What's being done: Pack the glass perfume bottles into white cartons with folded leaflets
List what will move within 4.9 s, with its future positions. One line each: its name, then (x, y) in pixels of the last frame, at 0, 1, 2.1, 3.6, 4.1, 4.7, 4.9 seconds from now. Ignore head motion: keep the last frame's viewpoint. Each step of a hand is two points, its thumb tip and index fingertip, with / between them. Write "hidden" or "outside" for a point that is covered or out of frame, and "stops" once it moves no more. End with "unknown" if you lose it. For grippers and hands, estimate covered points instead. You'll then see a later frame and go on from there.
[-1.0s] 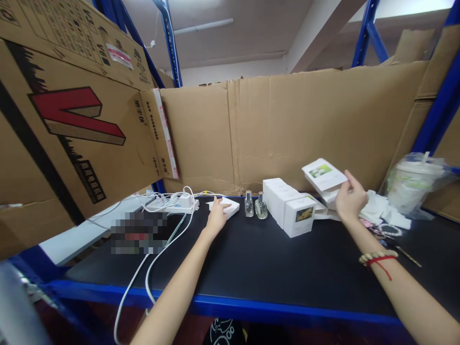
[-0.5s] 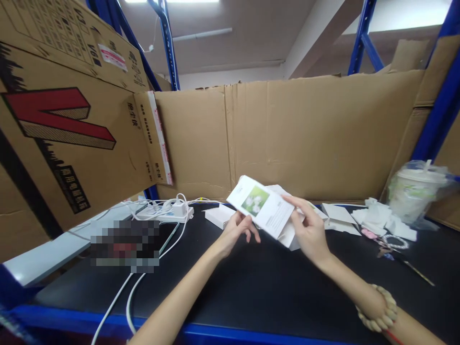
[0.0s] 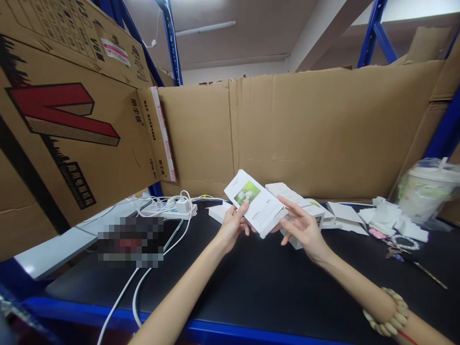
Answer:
white carton with green flower picture: (255, 203) (257, 204) (248, 210) (235, 217) (238, 231) (243, 253) (243, 253)
folded white paper insert: (219, 212) (219, 212) (219, 212) (257, 203) (242, 208) (252, 217) (250, 216)
left hand: (253, 201)/(252, 207) (249, 199)/(258, 206) (252, 205)/(244, 198) (234, 204)/(236, 199) (229, 197)/(239, 199) (248, 202)/(246, 192) (249, 202)/(252, 199)
right hand: (278, 220)/(273, 196) (277, 219)/(272, 194) (263, 237)/(255, 233) (256, 216)/(273, 196) (264, 218)/(267, 198) (250, 222)/(248, 198) (247, 230)/(254, 194)

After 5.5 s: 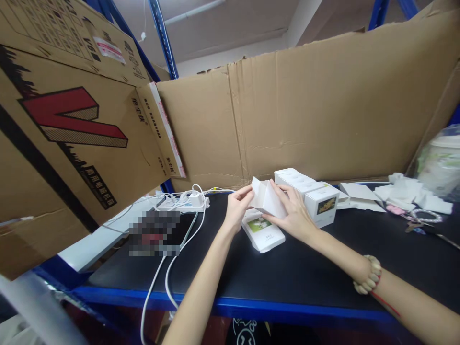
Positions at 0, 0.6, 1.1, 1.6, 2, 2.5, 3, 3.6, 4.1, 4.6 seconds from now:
white carton with green flower picture: (262, 232) (262, 232) (269, 231) (258, 204) (262, 217) (269, 207) (273, 207) (274, 210) (275, 216) (268, 204)
folded white paper insert: (267, 197) (284, 195) (289, 195) (295, 193) (293, 193) (302, 185) (298, 187) (301, 187) (285, 192) hidden
left hand: (260, 191)/(259, 185) (256, 218)/(264, 185) (269, 260)/(273, 218) (256, 194)/(253, 216) (257, 194)/(259, 206) (273, 216)/(267, 187) (276, 221)/(274, 208) (279, 222)/(271, 212) (281, 219)/(273, 209) (258, 195)/(249, 184)
right hand: (261, 214)/(267, 180) (271, 203)/(290, 170) (285, 187)/(279, 184) (310, 177)/(285, 178) (302, 178)/(278, 182) (300, 176)/(300, 176) (288, 182)/(305, 173) (291, 180)/(309, 171) (277, 194)/(291, 178) (271, 200)/(269, 187)

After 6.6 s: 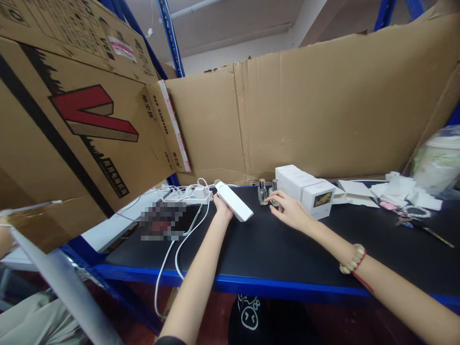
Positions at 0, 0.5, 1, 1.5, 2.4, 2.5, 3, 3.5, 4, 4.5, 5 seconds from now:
white carton with green flower picture: (234, 201) (240, 207) (236, 203) (233, 201) (244, 195) (247, 196) (251, 201) (250, 198) stops
glass perfume bottle: (262, 194) (262, 194) (262, 194) (260, 193) (254, 164) (245, 176) (243, 184) hidden hidden hidden hidden
left hand: (218, 188)/(224, 191) (220, 189)/(224, 191) (212, 188)/(220, 187) (209, 185)/(220, 189) (245, 190)/(232, 186) (249, 192)/(237, 186) (251, 197)/(241, 188) (246, 190)/(241, 186) (234, 188)/(241, 184) (239, 188)/(242, 188) (249, 191)/(251, 188)
right hand: (271, 207)/(265, 206) (274, 194)/(263, 193) (264, 188)/(256, 188) (256, 187)/(255, 183) (256, 167)/(258, 154) (250, 176)/(246, 167) (249, 189)/(240, 181) (249, 184)/(244, 184) (258, 182)/(250, 182) (261, 188)/(254, 189) (257, 194)/(248, 191)

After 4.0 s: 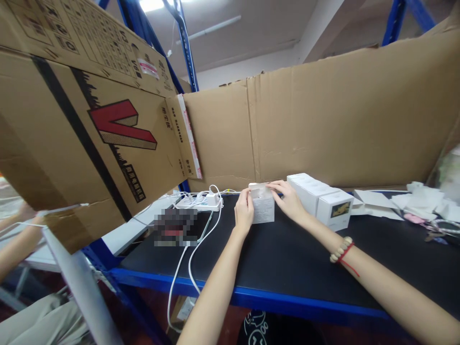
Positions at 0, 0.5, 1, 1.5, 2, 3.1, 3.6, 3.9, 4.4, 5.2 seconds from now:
white carton with green flower picture: (262, 205) (263, 205) (264, 204) (267, 203) (272, 206) (273, 210) (266, 205) (265, 203) (268, 198) (284, 190)
glass perfume bottle: (287, 206) (287, 206) (287, 206) (287, 206) (287, 206) (287, 206) (287, 203) (291, 211) (297, 214) (297, 214)
folded white paper insert: (376, 203) (376, 203) (376, 203) (376, 203) (376, 203) (376, 203) (376, 203) (376, 203) (376, 187) (376, 152)
left hand: (246, 195)/(253, 192) (252, 195)/(254, 196) (261, 199)/(263, 195) (262, 197)/(263, 199) (266, 197)/(267, 201) (274, 205)/(268, 190) (277, 213)/(255, 188) (275, 211)/(258, 190) (271, 203)/(264, 194) (273, 180)/(265, 173)
right hand: (271, 189)/(263, 189) (275, 195)/(267, 196) (271, 202)/(261, 198) (272, 189)/(273, 178) (277, 184)/(274, 178) (277, 191)/(270, 197) (286, 206)/(282, 188) (292, 211)/(283, 196) (350, 179)/(342, 179) (392, 153)/(378, 149)

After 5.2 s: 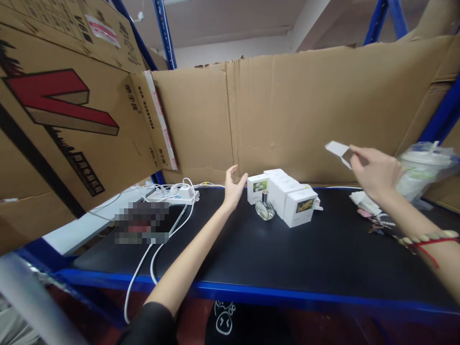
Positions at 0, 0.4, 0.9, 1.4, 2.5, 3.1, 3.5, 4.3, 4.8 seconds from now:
folded white paper insert: (341, 153) (249, 188) (228, 206) (225, 206) hidden hidden hidden hidden hidden
white carton with green flower picture: (317, 203) (317, 202) (317, 201) (352, 155) (226, 190) (229, 190) (228, 189) (225, 200) (228, 204)
left hand: (247, 176)/(240, 168) (253, 181)/(250, 180) (225, 202)/(221, 198) (230, 211)/(232, 200) (227, 195)/(226, 179) (233, 199)/(226, 180) (238, 204)/(229, 183) (224, 195)/(221, 191) (222, 196)/(220, 195)
right hand: (352, 156)/(343, 150) (268, 196)/(259, 187) (296, 188)/(297, 183) (353, 165)/(346, 141) (241, 205)/(239, 178) (241, 201)/(243, 178) (242, 201)/(243, 182) (255, 201)/(252, 185) (255, 198)/(256, 198)

